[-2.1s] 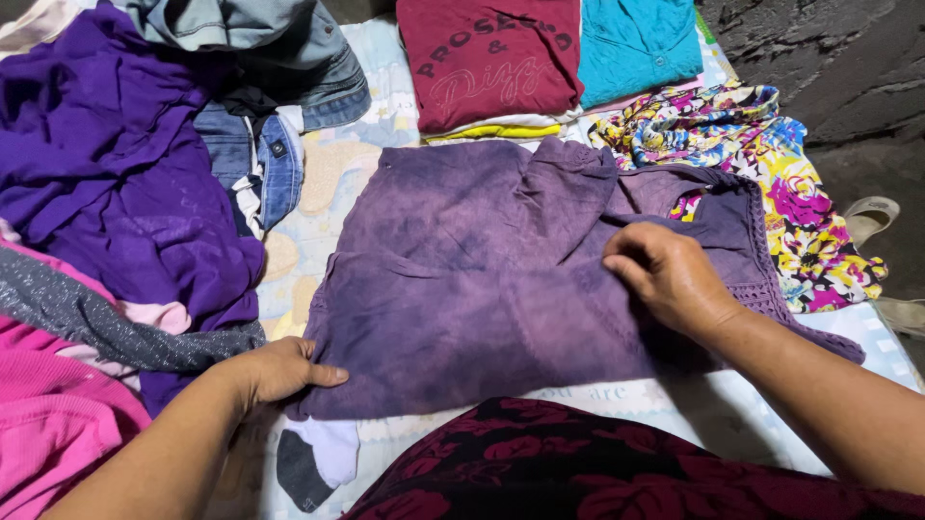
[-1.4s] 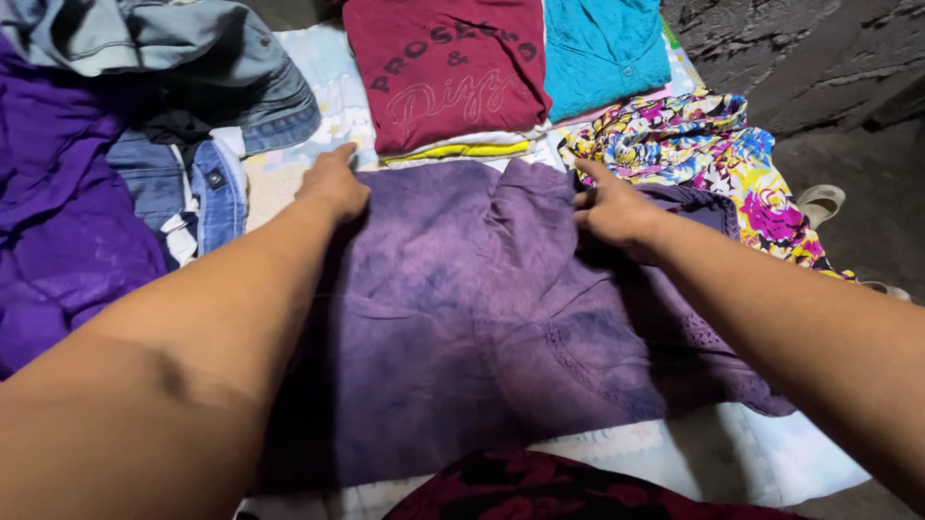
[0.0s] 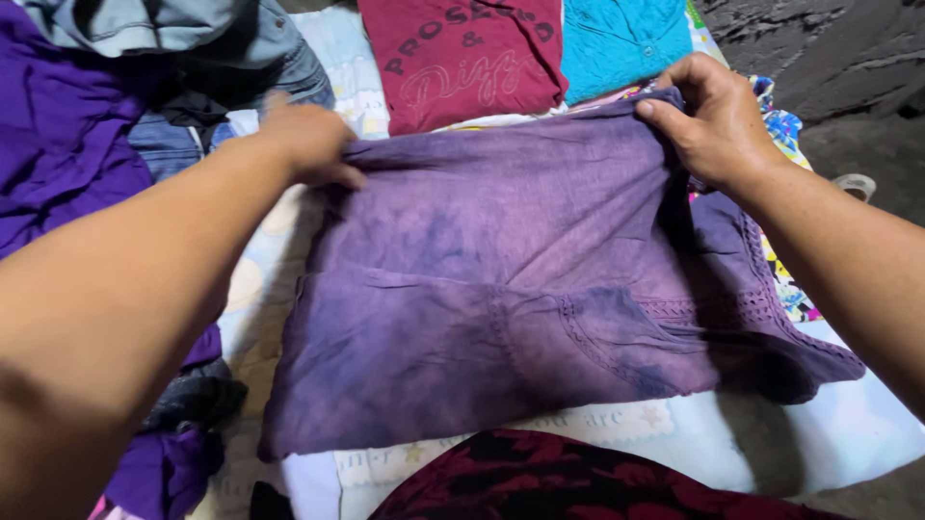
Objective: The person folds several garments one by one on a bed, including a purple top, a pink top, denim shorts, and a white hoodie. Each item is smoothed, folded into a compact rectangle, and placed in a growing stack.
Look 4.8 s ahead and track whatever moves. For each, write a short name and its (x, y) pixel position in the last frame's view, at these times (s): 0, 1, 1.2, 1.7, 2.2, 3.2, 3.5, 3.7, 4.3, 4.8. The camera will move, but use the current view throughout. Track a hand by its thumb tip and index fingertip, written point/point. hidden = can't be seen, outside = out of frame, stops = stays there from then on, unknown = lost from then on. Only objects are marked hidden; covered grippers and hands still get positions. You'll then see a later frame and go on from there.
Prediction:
purple tie-dye top: (528, 289) (549, 328) (545, 330) (538, 319) (542, 328) (535, 333) (534, 335) (495, 335) (665, 334) (663, 326)
left hand: (357, 192)/(344, 154) (384, 277)/(353, 269) (363, 253)/(349, 261) (254, 202)/(258, 200) (354, 270)/(352, 256) (341, 349)/(280, 343) (356, 341)/(355, 339) (247, 316)/(271, 301) (636, 300)/(625, 256) (551, 320)/(542, 315)
right hand: (639, 107)/(658, 96) (713, 229)/(723, 213) (740, 222)/(767, 192) (596, 279)/(615, 228) (591, 280)/(609, 233) (540, 334)/(548, 278) (531, 334)/(541, 272) (497, 365)/(497, 300) (779, 234)/(688, 251) (797, 287)/(800, 268)

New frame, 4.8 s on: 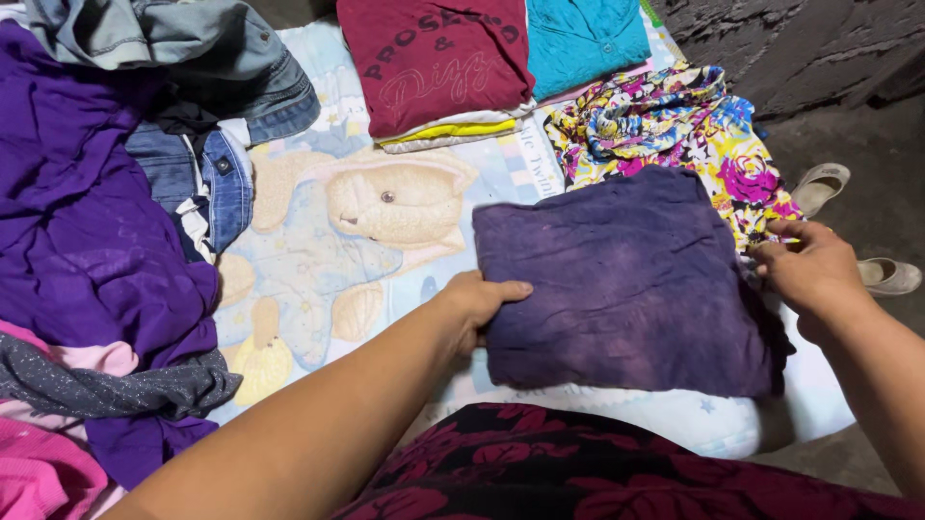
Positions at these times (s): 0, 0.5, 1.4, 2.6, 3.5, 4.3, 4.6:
purple tie-dye top: (629, 286) (316, 135) (401, 271) outside (407, 53) stops
pink sleeveless top: (40, 469) (40, 469) (40, 469) (40, 469) (40, 469) (40, 469) outside
left hand: (527, 289)/(520, 289) (333, 35)/(355, 48) (379, 329)/(387, 352) (375, 17)/(383, 23) (138, 203)/(115, 165) outside outside
right hand: (750, 246)/(753, 229) (615, 227)/(580, 250) (503, 293)/(488, 296) outside (491, 277)/(492, 227) (496, 303)/(495, 252) (497, 304)/(495, 253)

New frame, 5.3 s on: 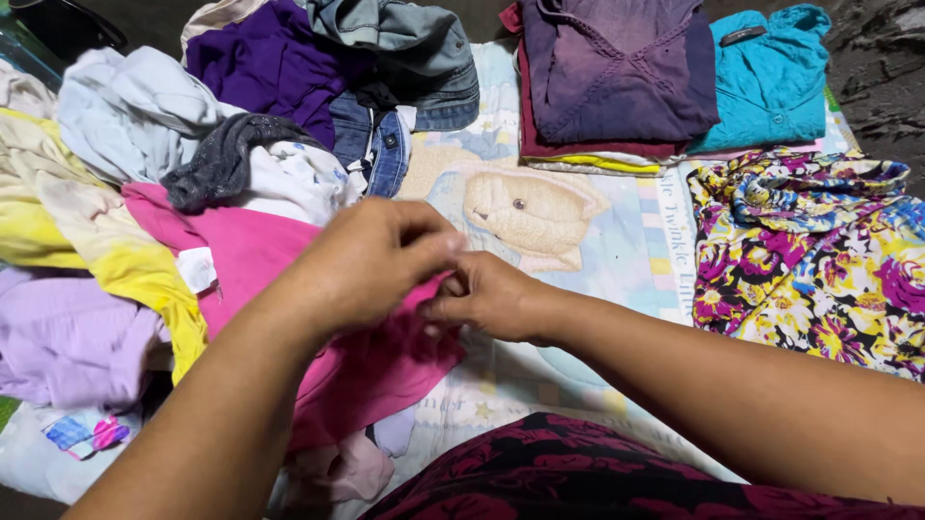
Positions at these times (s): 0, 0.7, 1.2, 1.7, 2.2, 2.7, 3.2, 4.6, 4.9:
pink sleeveless top: (354, 347) (364, 359) (481, 290) (487, 320) (508, 322) (496, 333) (615, 300) (569, 263) (605, 252)
left hand: (436, 235)/(433, 239) (428, 241)/(420, 270) (256, 277)/(219, 248) (373, 299)/(339, 259) (507, 262)/(495, 267) (551, 261)/(563, 268) (388, 185)/(419, 191) (447, 171)/(454, 176) (374, 158)/(387, 173)
right hand: (428, 317)/(415, 294) (421, 309)/(406, 295) (746, 128)/(696, 118) (650, 323)/(642, 331) (650, 272)/(648, 283) (638, 262)/(627, 273) (911, 216)/(886, 231) (753, 261)/(749, 273) outside

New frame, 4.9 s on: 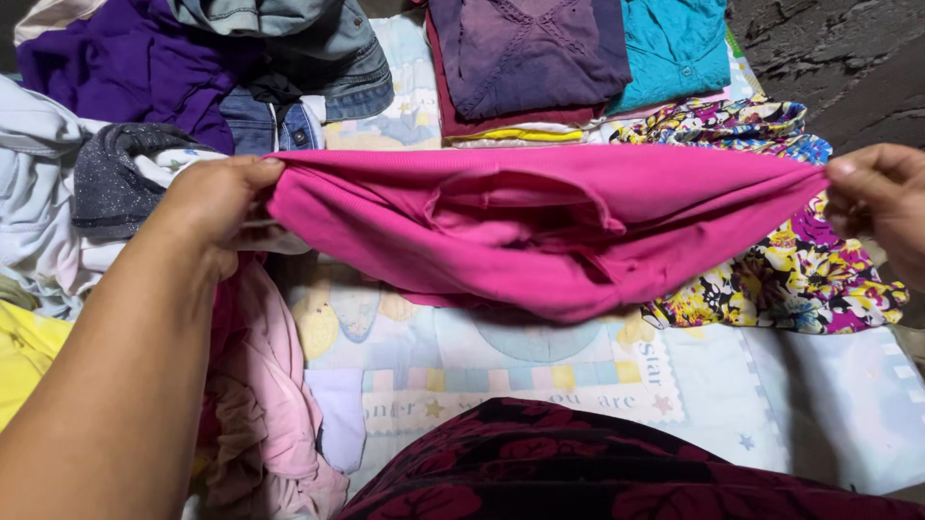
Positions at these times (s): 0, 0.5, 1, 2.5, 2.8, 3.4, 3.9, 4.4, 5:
pink sleeveless top: (535, 231) (533, 259) (544, 261) (568, 263) (553, 284) (461, 146) (550, 232) (560, 232) (534, 269)
left hand: (275, 161)/(292, 175) (489, 234)/(487, 224) (470, 214)/(473, 217) (379, 233)/(389, 252) (426, 264)/(397, 297) (224, 44)/(253, 34) (439, 223)/(458, 236) (434, 236)/(407, 246) (332, 134)/(357, 171)
right hand: (837, 165)/(838, 189) (589, 256)/(589, 235) (599, 282)/(604, 230) (743, 273)/(728, 292) (653, 280)/(667, 299) (663, 96)/(657, 90) (795, 188)/(785, 186) (565, 291)/(555, 314) (806, 210)/(768, 227)

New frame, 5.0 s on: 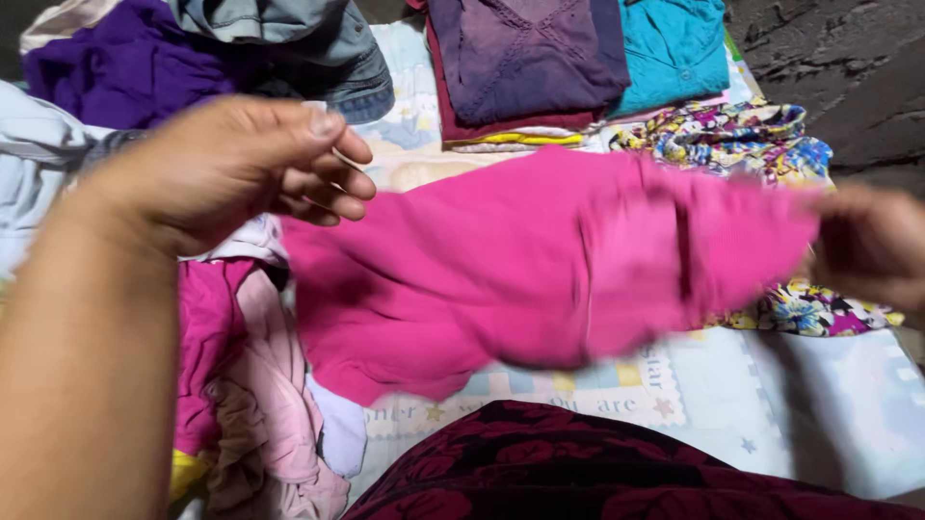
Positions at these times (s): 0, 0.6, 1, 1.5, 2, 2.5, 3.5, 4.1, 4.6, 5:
pink sleeveless top: (528, 267) (520, 277) (521, 283) (513, 275) (581, 105) (577, 241) (590, 264) (590, 220) (589, 249) (563, 243)
left hand: (323, 133)/(348, 169) (350, 283)/(341, 297) (348, 230)/(299, 215) (315, 144)/(339, 165) (265, 164)/(289, 149) (409, 255)/(379, 247) (408, 300)/(379, 293) (292, 147)/(290, 152) (313, 287)/(326, 295) (301, 241)/(296, 246)
right hand: (793, 203)/(757, 221) (735, 355)/(756, 343) (700, 244)/(698, 241) (694, 155)/(669, 170) (907, 175)/(887, 160) (752, 220)/(770, 197) (806, 312)/(851, 287) (902, 246)/(902, 244) (896, 327)/(861, 320) (811, 200)/(774, 226)

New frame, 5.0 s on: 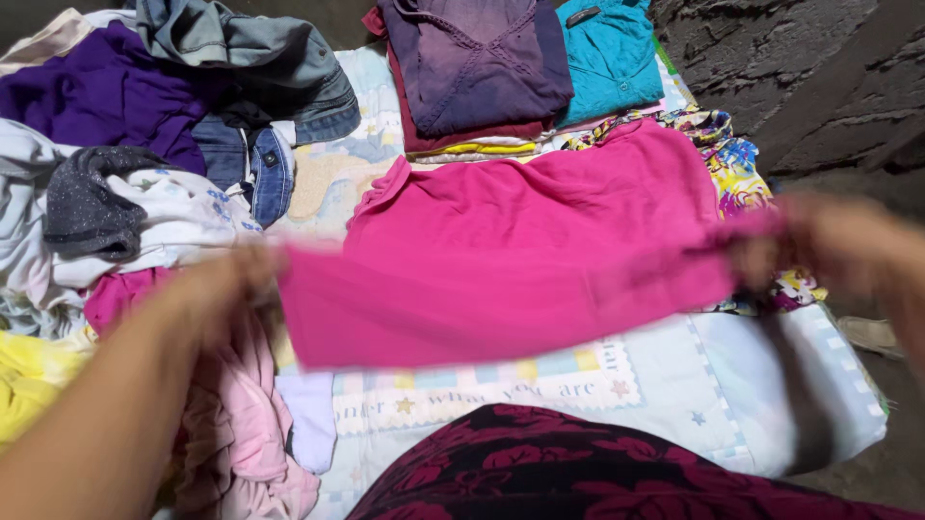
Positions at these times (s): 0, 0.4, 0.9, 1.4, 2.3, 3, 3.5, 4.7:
pink sleeveless top: (528, 253) (412, 28) (533, 284) (525, 252) (540, 288) (554, 295) (551, 311) (557, 334)
left hand: (268, 263)/(264, 268) (63, 100)/(88, 101) (281, 434)/(293, 435) (318, 267)/(325, 285) (332, 367)/(322, 324) (379, 210)/(375, 161) (318, 249)/(315, 244) (399, 325)/(380, 285)
right hand: (757, 201)/(726, 227) (792, 207)/(782, 207) (831, 373)/(815, 355) (744, 218)/(721, 241) (806, 347)/(805, 344) (717, 195)/(710, 165) (809, 207)/(810, 214) (695, 303)/(719, 258)

